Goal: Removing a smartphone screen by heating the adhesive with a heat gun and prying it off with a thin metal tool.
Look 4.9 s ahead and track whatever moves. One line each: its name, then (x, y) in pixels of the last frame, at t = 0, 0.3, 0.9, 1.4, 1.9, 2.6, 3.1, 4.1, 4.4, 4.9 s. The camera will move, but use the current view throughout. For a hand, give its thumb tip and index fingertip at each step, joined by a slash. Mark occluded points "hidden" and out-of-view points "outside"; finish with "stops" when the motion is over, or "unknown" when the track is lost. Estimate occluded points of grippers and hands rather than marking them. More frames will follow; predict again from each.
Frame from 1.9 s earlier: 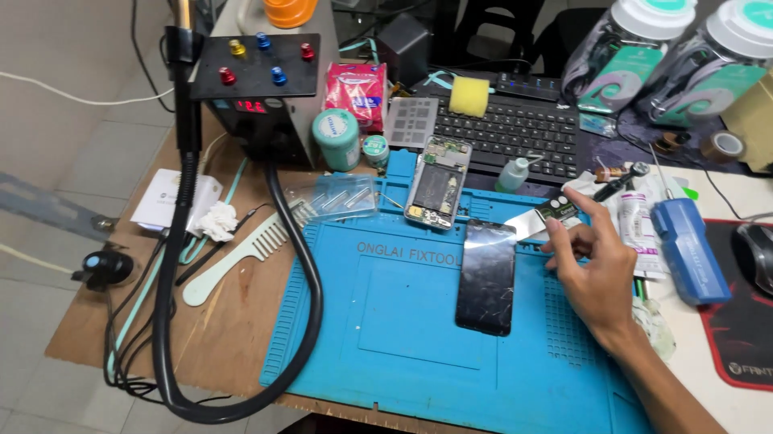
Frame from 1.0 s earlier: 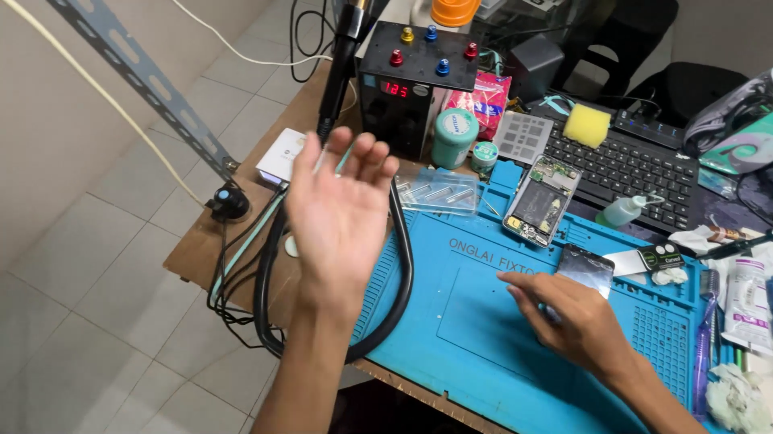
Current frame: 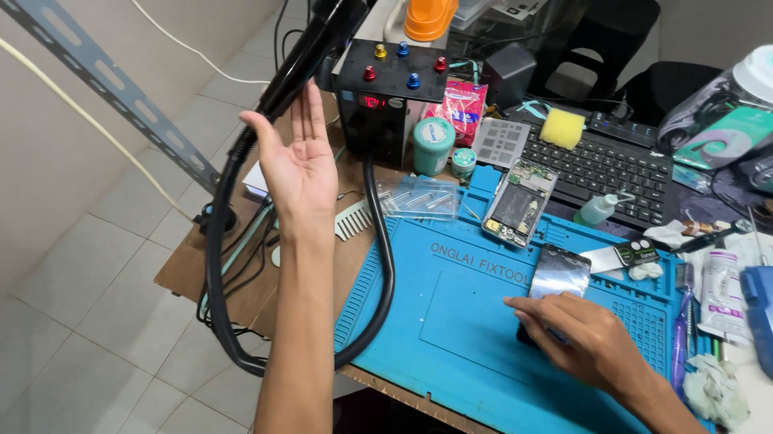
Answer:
black hot air gun with hose: (302, 60) (413, 101) (607, 170) (627, 188) (638, 191) (655, 188) (664, 195) (629, 181) (637, 190) (645, 194)
left hand: (243, 117)/(280, 90) (301, 120)/(357, 101) (668, 116)/(646, 128) (701, 139)/(671, 170) (716, 148)/(689, 175) (759, 161)/(696, 202) (767, 178)/(707, 211) (708, 161)/(658, 189) (712, 185)/(661, 202) (733, 189)/(666, 210)
right hand: (522, 322)/(507, 301) (616, 272)/(608, 256) (658, 255)/(648, 251) (654, 259)/(645, 249) (654, 260)/(644, 250) (658, 261)/(647, 250) (661, 261)/(651, 250) (658, 260)/(647, 251) stops

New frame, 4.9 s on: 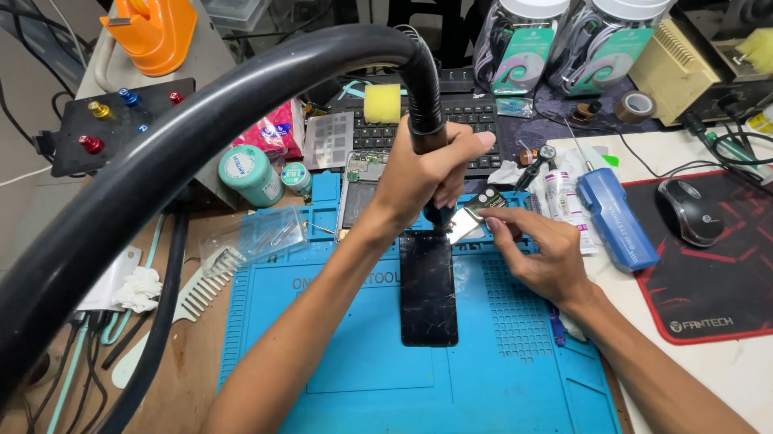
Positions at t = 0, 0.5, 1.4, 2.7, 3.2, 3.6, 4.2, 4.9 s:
black hot air gun with hose: (432, 169) (426, 170) (404, 166) (443, 194) (418, 171) (405, 167) (408, 175) (411, 172)
left hand: (494, 140)/(449, 183) (489, 156)/(439, 187) (465, 159)/(413, 183) (506, 199)/(447, 216) (480, 172)/(428, 194) (466, 168)/(416, 190) (468, 188)/(413, 199) (472, 189)/(417, 202)

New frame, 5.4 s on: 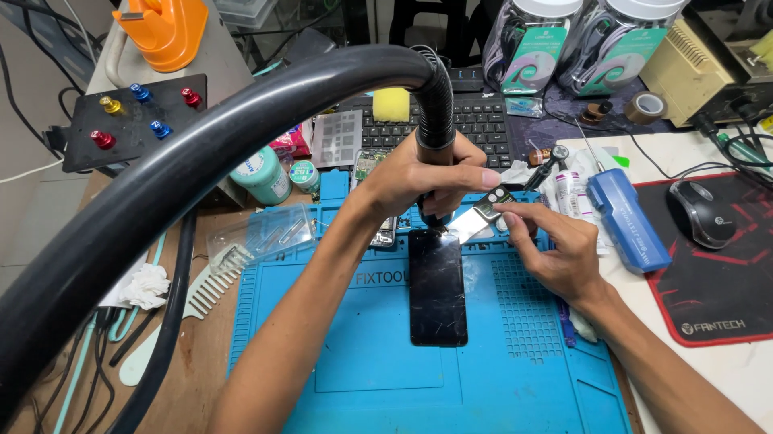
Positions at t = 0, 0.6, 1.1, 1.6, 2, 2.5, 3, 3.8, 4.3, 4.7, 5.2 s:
black hot air gun with hose: (435, 172) (433, 170) (416, 167) (404, 164) (407, 168) (410, 171) (410, 170) (384, 158) (390, 165) (418, 171) (419, 168)
left hand: (499, 186)/(443, 203) (497, 171)/(443, 192) (475, 175)/(420, 194) (459, 177)/(405, 193) (460, 186)/(406, 198) (457, 192)/(403, 201) (458, 191)/(404, 202) (431, 171)/(380, 189) (439, 178)/(385, 193) (468, 187)/(416, 201) (472, 177)/(423, 193)
right hand: (507, 214)/(496, 208) (507, 215)/(497, 207) (508, 214)/(496, 207) (508, 213)/(497, 207) (508, 213)/(497, 207) (506, 216)/(495, 209) (502, 219)/(491, 212) (446, 316)/(448, 291) (468, 295)/(492, 308) (484, 232)/(500, 243) (489, 226)/(508, 250)

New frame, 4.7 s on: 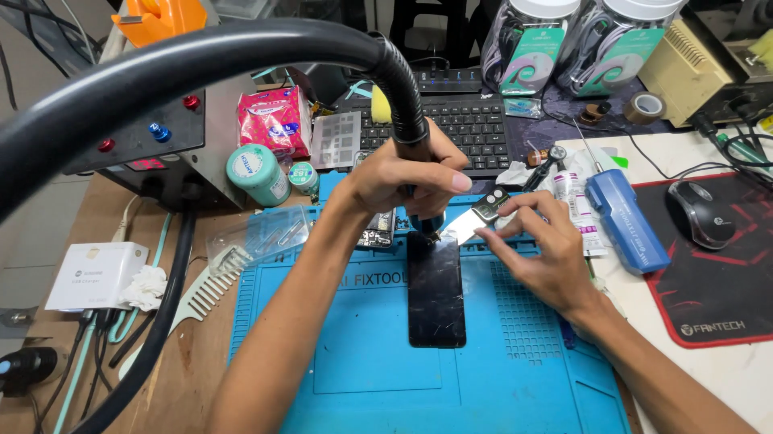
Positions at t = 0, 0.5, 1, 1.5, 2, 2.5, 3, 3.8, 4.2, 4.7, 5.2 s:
left hand: (466, 186)/(415, 200) (471, 175)/(422, 192) (456, 182)/(406, 194) (458, 185)/(406, 197) (473, 191)/(421, 201) (483, 175)/(435, 195) (478, 182)/(429, 198) (471, 197)/(417, 204) (469, 192)/(417, 202) (482, 180)/(433, 196) (478, 176)/(429, 193)
right hand: (484, 232)/(500, 242) (489, 226)/(508, 249) (496, 218)/(493, 234) (511, 222)/(487, 230) (504, 224)/(485, 233) (505, 216)/(518, 260) (509, 210)/(504, 242) (510, 212)/(511, 259) stops

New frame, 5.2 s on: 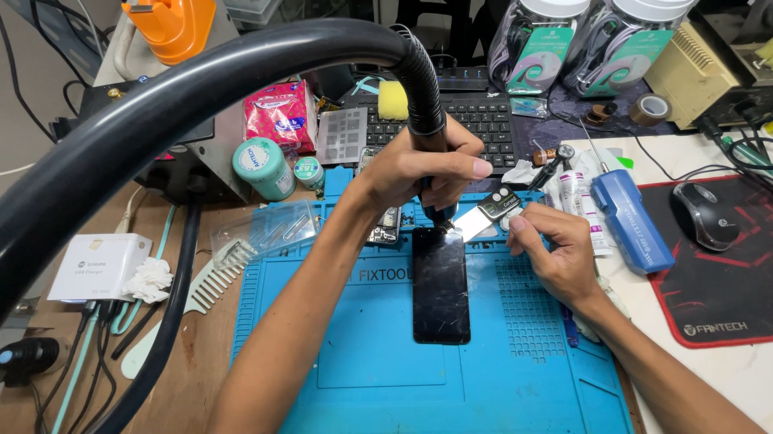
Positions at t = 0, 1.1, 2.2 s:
black hot air gun with hose: (431, 163) (433, 168) (113, 172)
left hand: (487, 174)/(437, 190) (494, 179)/(440, 200) outside/(85, 141)
right hand: (514, 215)/(514, 258) (524, 218)/(522, 264) (340, 344)/(334, 334)

